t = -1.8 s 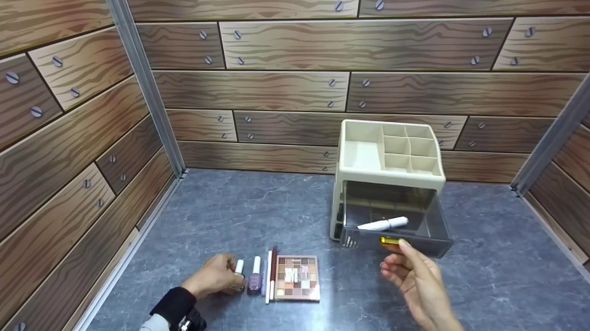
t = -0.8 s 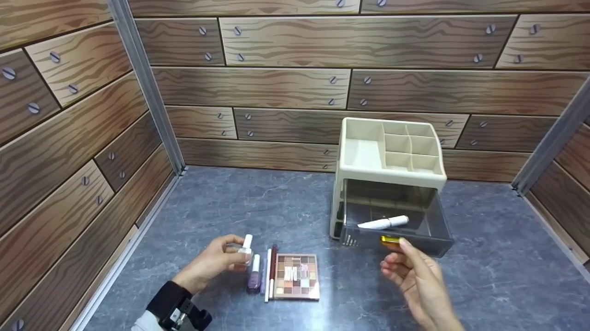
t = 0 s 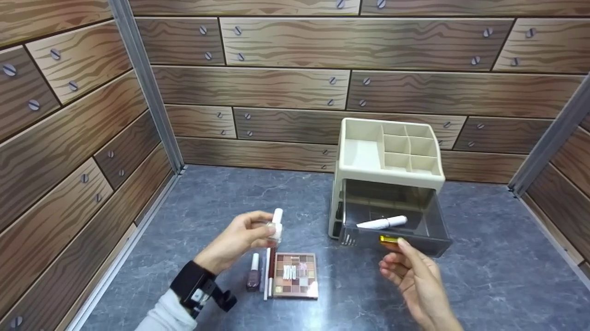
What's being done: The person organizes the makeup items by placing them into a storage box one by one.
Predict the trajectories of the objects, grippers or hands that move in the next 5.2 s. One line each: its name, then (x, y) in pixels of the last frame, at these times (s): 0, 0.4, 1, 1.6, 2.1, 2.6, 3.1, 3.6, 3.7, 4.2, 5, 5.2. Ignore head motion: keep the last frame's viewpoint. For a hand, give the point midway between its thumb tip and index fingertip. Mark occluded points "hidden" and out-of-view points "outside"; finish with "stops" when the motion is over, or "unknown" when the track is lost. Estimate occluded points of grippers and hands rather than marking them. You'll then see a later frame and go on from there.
clear nail polish bottle with white cap: (276, 226) (294, 216) (333, 196) (357, 193) (368, 208) (375, 221) hidden hidden hidden (366, 234) stops
left hand: (286, 228) (303, 218) (340, 199) (361, 196) (374, 209) (382, 222) (383, 225) (383, 222) (383, 217) (347, 190) (292, 223) (286, 234)

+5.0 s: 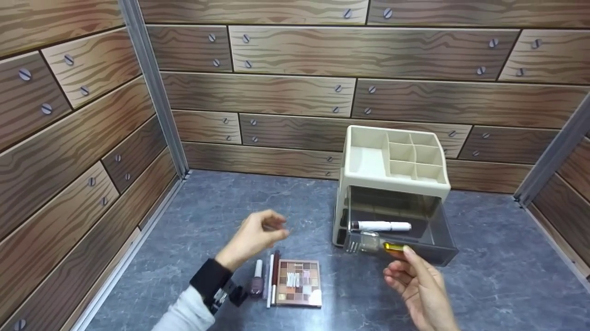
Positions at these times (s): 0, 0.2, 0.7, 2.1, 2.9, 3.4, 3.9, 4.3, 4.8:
purple nail polish bottle with white cap: (257, 280) (257, 280) (257, 280) (260, 270) (283, 234) (316, 208) (353, 197) (374, 199) (394, 204)
left hand: (297, 230) (290, 240) (273, 258) (265, 275) (290, 236) (321, 210) (360, 200) (380, 203) (400, 212)

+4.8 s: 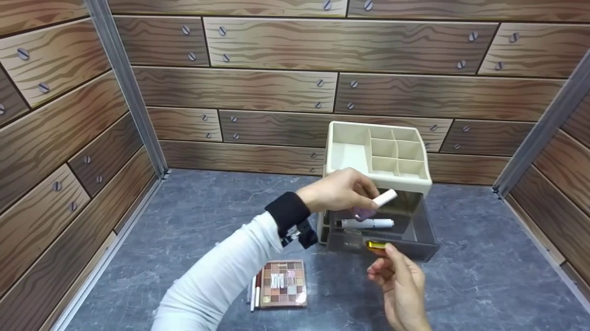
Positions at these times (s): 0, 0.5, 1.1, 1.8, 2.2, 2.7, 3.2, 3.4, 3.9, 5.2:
purple nail polish bottle with white cap: (373, 205) (390, 224) (390, 233) (384, 233) (384, 233) (384, 233) (384, 233) (384, 233) (384, 233) hidden
smoky transparent drawer with gold handle: (382, 228) (384, 230) (384, 230) (382, 228) (382, 227) (380, 228) (381, 227) (382, 226) (380, 220) (376, 206)
left hand: (382, 210) (395, 227) (394, 228) (396, 187) (368, 151) (342, 148) (340, 152) stops
right hand: (388, 249) (389, 249) (389, 249) (390, 249) (390, 249) (390, 249) (390, 248) (391, 246) (391, 237) (382, 212)

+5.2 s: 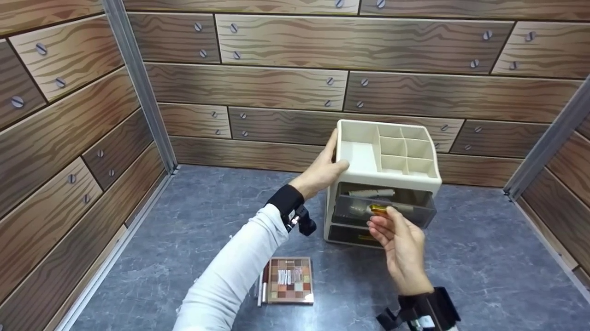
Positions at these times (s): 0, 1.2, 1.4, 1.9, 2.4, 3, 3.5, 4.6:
smoky transparent drawer with gold handle: (369, 221) (369, 221) (369, 221) (374, 218) (375, 221) (375, 229) (377, 234) (378, 248)
right hand: (391, 212) (386, 201) (379, 213) (377, 219) (377, 224) (379, 239) (380, 246) (380, 267)

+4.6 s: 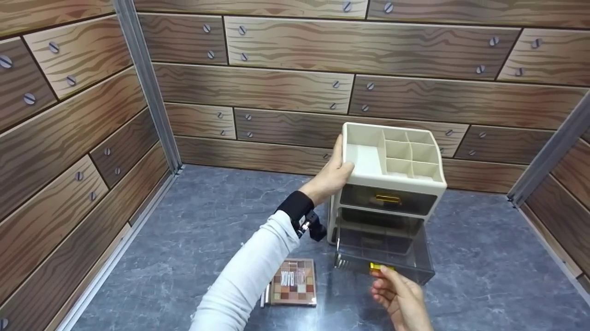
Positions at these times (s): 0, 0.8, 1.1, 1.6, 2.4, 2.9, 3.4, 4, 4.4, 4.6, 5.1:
lavender cosmetic pencil: hidden hidden hidden hidden (259, 281) (259, 278) (257, 271) (257, 261) (264, 252) (271, 248) (285, 243)
left hand: (353, 153) (352, 162) (332, 183) (303, 214) (274, 256) (270, 263) (269, 262) (268, 253) (275, 245) (279, 242) (294, 238)

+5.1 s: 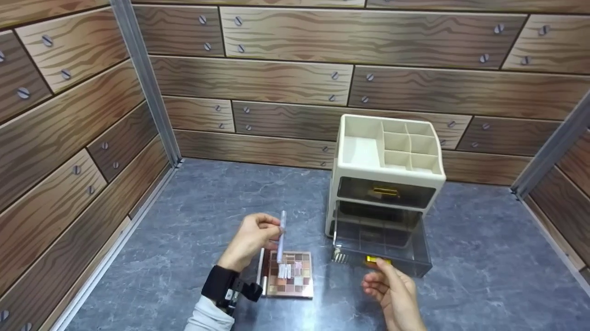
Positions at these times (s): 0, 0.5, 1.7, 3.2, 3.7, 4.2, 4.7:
lavender cosmetic pencil: (281, 236) (307, 230) (353, 225) (392, 238) stops
left hand: (291, 231) (319, 224) (360, 220) (372, 221) (354, 215) (317, 219) (298, 226)

